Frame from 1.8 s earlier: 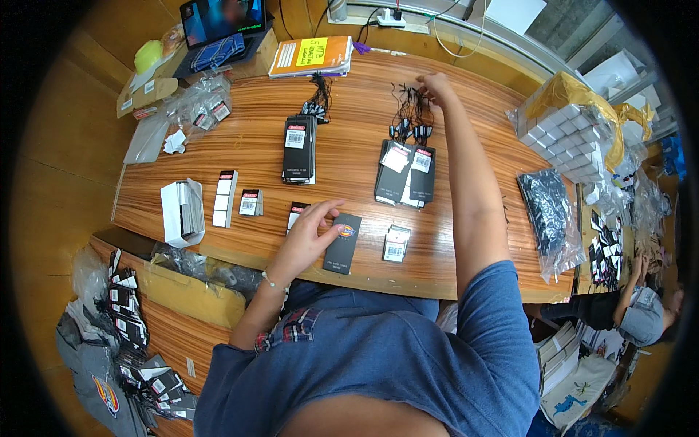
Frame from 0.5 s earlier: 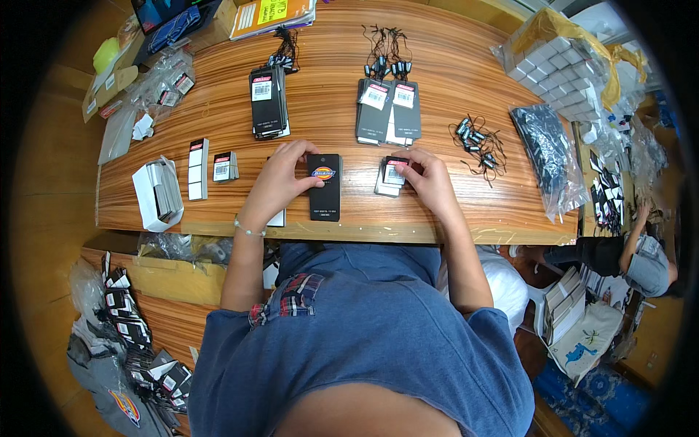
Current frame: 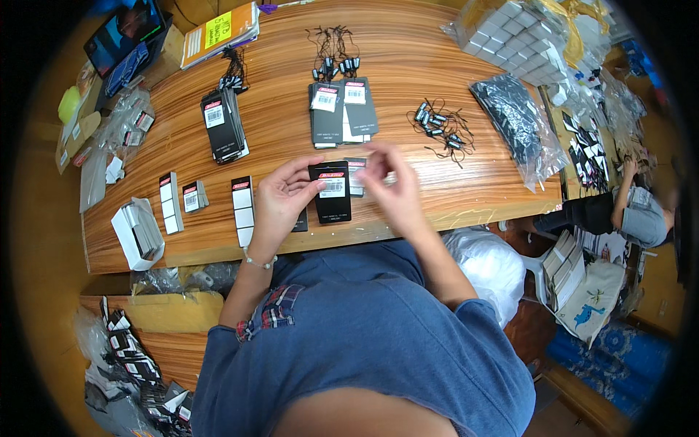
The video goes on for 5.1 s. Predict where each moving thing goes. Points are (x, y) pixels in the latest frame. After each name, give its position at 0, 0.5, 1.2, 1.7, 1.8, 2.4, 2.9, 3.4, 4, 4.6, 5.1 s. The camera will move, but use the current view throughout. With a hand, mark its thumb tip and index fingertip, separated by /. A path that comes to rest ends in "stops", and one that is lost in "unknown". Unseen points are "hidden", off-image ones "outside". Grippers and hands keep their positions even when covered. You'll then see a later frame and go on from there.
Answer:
black Dickies hang tag: (331, 193) (344, 194) (412, 225) (390, 169) (393, 161) (391, 162) (396, 156) (375, 132) (405, 176) (402, 173) (397, 184)
small barcode tag: (332, 184) (343, 185) (416, 219) (393, 165) (392, 158) (392, 156) hidden hidden hidden hidden hidden
black string with plastic seal: hidden (461, 146) (441, 178) (442, 152) (418, 180) (400, 186) (404, 186) (399, 183) (415, 184) (431, 178) (420, 192)
long white label tag: (242, 211) (242, 211) (242, 211) (242, 211) (242, 211) (242, 211) (242, 211) (242, 211) (242, 211) (236, 215) (278, 186)
left hand: (324, 184)/(319, 158) (336, 185)/(334, 159) (414, 213)/(418, 203) (385, 165)/(387, 150) (385, 159)/(385, 143) (386, 155)/(391, 142) (389, 162)/(394, 150) (394, 169)/(402, 161) (397, 187)/(406, 169) (246, 201)/(235, 177) (297, 163)/(292, 143)
right hand: (364, 167)/(371, 147) (464, 143)/(468, 140) (479, 138)/(474, 127) (452, 145)/(452, 136) (430, 155)/(432, 150) (407, 155)/(415, 153) (407, 156)/(412, 152) (420, 155)/(417, 146) (479, 137)/(475, 130) (485, 150)/(491, 136) (427, 161)/(433, 148)

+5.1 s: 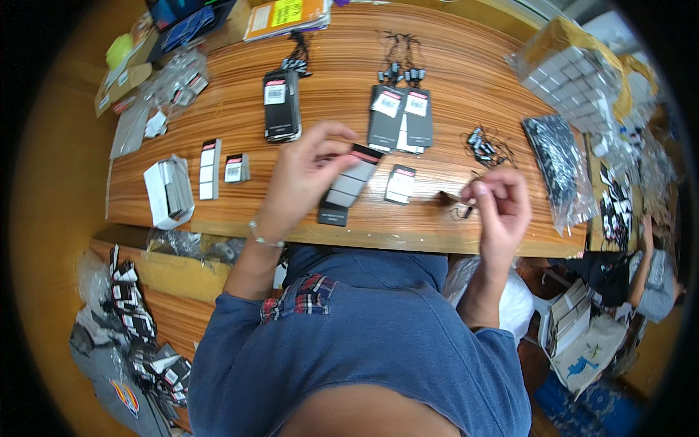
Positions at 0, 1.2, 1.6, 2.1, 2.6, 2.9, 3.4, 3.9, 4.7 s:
black Dickies hang tag: (448, 200) (436, 215) (449, 184) (459, 181) (468, 178) (459, 194) (441, 182) (453, 196) (421, 204)
black string with plastic seal: (466, 212) hidden (481, 179) (474, 200) (456, 178) (460, 179) (456, 162) (459, 169) (444, 186)
long white label tag: (353, 177) (452, 136) (459, 183) (469, 190) (481, 179) (481, 189) hidden hidden hidden
left hand: (355, 159)/(354, 139) (458, 195)/(467, 194) (446, 173)/(456, 173) (464, 189)/(455, 166) (465, 203)/(458, 180) (455, 188)/(459, 176) (455, 167)/(460, 153) (457, 172)/(464, 159) (443, 185)/(450, 182)
right hand: (478, 185)/(487, 174) (496, 177)/(488, 174) (547, 177)/(539, 174) (544, 172)/(537, 168) (548, 185)/(539, 177) (550, 187)/(543, 177) (492, 182)/(495, 167) (476, 184)/(486, 175) (453, 196)/(462, 189)

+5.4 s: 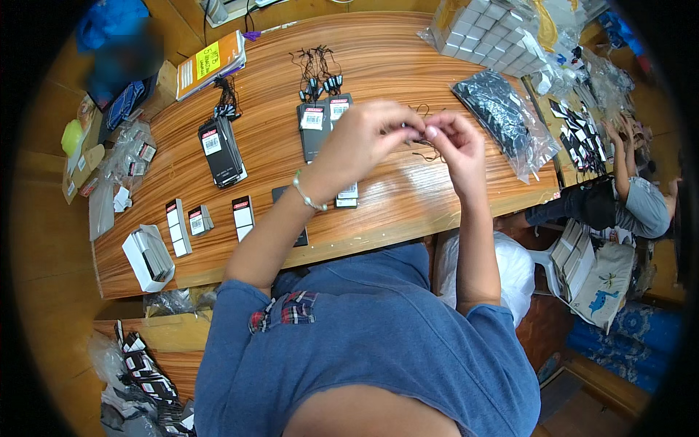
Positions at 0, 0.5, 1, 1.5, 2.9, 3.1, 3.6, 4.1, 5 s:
black Dickies hang tag: (374, 174) (380, 161) (378, 170) (377, 170) (378, 170) (378, 170) (382, 172) (401, 197) (314, 135)
small barcode tag: hidden hidden hidden hidden hidden hidden hidden (409, 188) (315, 114)
black string with plastic seal: (413, 133) (395, 202) (394, 206) (394, 207) (394, 206) (394, 207) (397, 196) (443, 138) (332, 70)
left hand: (412, 140)/(418, 127) (396, 209)/(397, 202) (394, 228)/(396, 224) (394, 231)/(394, 226) (395, 230)/(396, 225) (394, 229)/(395, 224) (400, 205)/(400, 195) (417, 191)/(412, 147) (321, 116)/(317, 98)
right hand: (426, 133)/(424, 126) (415, 194)/(414, 190) (412, 195)/(412, 193) (411, 195)/(411, 193) (411, 195)/(411, 193) (411, 196)/(411, 193) (418, 186)/(412, 183) (439, 146)/(420, 148) (367, 0)/(356, 9)

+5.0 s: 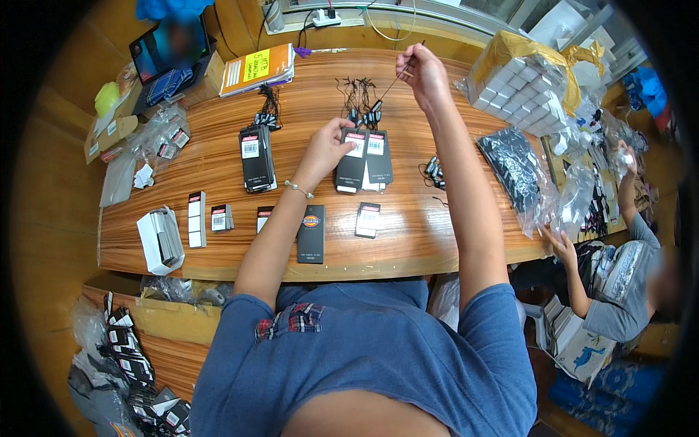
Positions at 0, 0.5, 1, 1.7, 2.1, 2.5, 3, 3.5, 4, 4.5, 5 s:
black string with plastic seal: (376, 106) (356, 117) (350, 118) hidden hidden hidden hidden hidden hidden hidden hidden
black Dickies hang tag: (311, 234) (311, 234) (311, 234) (311, 234) (309, 232) (346, 244) (367, 242) (396, 239) (412, 259) (396, 209) (394, 207)
small barcode tag: (368, 220) (368, 220) (368, 220) (369, 219) (368, 217) (351, 234) (365, 232) (399, 233) (416, 254) (396, 205) (395, 202)
black string with plastic seal: hidden hidden hidden hidden hidden hidden (447, 185) (466, 186) (431, 215) (415, 221) (399, 227)
left hand: (355, 146)/(355, 129) (340, 157)/(327, 130) (307, 243)/(297, 202) (304, 243)/(302, 202) (299, 236)/(297, 196) (333, 235)/(331, 211) (358, 233)/(357, 210) (392, 230)/(393, 219) (415, 249)/(418, 242) (389, 205)/(389, 195) (391, 201)/(389, 191)
right hand: (418, 46)/(408, 53) (360, 67)/(357, 76) (374, 90)/(373, 90) (374, 220)/(383, 209) (375, 218)/(383, 211) (359, 231)/(365, 225) (444, 185)/(446, 182) (477, 173)/(473, 164) (456, 186)/(457, 180) (447, 188)/(452, 180) (406, 203)/(414, 197)

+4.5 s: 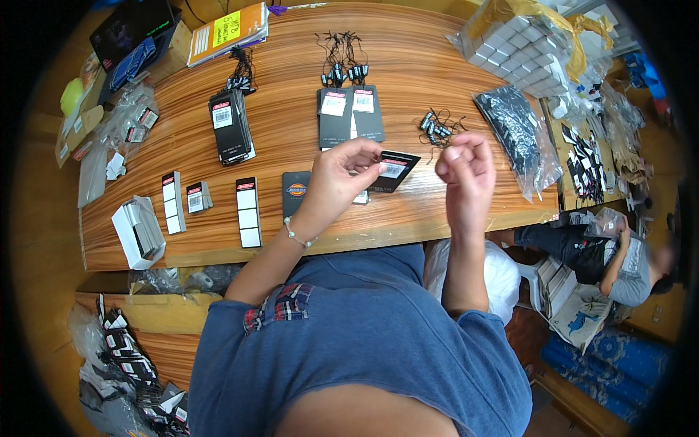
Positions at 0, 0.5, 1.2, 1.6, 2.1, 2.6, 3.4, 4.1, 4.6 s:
black Dickies hang tag: (392, 172) (391, 170) (389, 161) (393, 158) (398, 154) (398, 157) (401, 156) (397, 162) (399, 162)
small barcode tag: (392, 167) (392, 164) hidden hidden hidden (401, 155) stops
black string with plastic seal: (414, 185) (396, 192) (402, 163) (395, 179) (400, 183) (405, 188) (404, 189) (416, 183) (407, 191)
left hand: (383, 167)/(382, 156) (386, 163)/(383, 152) (384, 165)/(385, 158) (389, 163)/(393, 154) (391, 159)/(398, 146) (392, 156)/(397, 144) (398, 160)/(403, 151) (396, 154)/(396, 144) (397, 151)/(398, 139)
right hand: (451, 148)/(456, 140) (404, 165)/(413, 158) (405, 166)/(411, 154) (411, 161)/(425, 145) (412, 161)/(420, 149) (415, 159)/(425, 144) (417, 163)/(423, 153) (425, 162)/(438, 146) (421, 161)/(431, 144)

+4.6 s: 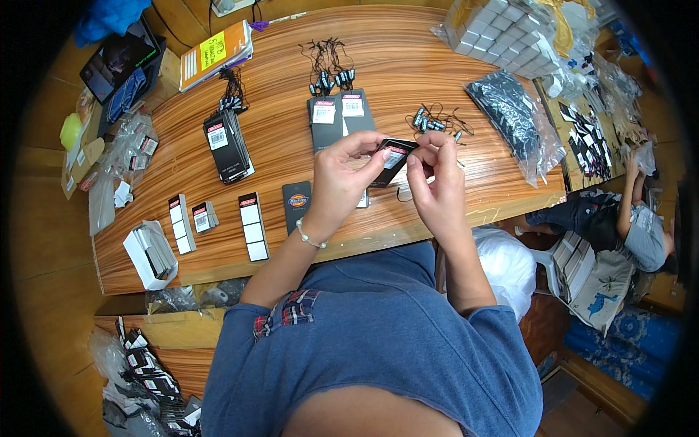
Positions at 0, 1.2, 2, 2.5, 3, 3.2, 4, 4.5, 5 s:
black Dickies hang tag: (391, 163) (388, 143) (449, 178) (412, 182) (416, 190) (413, 192) (419, 188) (418, 175) (430, 170)
small barcode tag: (392, 157) hidden hidden hidden (420, 198) (417, 198) (423, 190) (426, 178) (429, 165)
black string with plastic seal: (402, 191) (410, 189) (465, 173) hidden hidden hidden hidden (442, 161) (419, 170)
long white label tag: (253, 226) (253, 226) (252, 229) (321, 181) (403, 162) (402, 165) (417, 154) (371, 140) (394, 167)
left hand: (388, 153)/(387, 141) (402, 179)/(414, 174) (254, 225)/(244, 192) (315, 173)/(307, 154) (402, 171)/(404, 157) (401, 175)/(403, 163) (410, 170)/(418, 158) (401, 171)/(411, 164) (408, 165)/(408, 159)
right hand: (413, 160)/(420, 142) (443, 141)/(438, 143) (495, 143)/(493, 136) (418, 167)/(425, 159) (421, 167)/(429, 161) (419, 166)/(427, 163) (429, 159)/(434, 143) (489, 131)/(483, 132) (498, 128)/(490, 124)

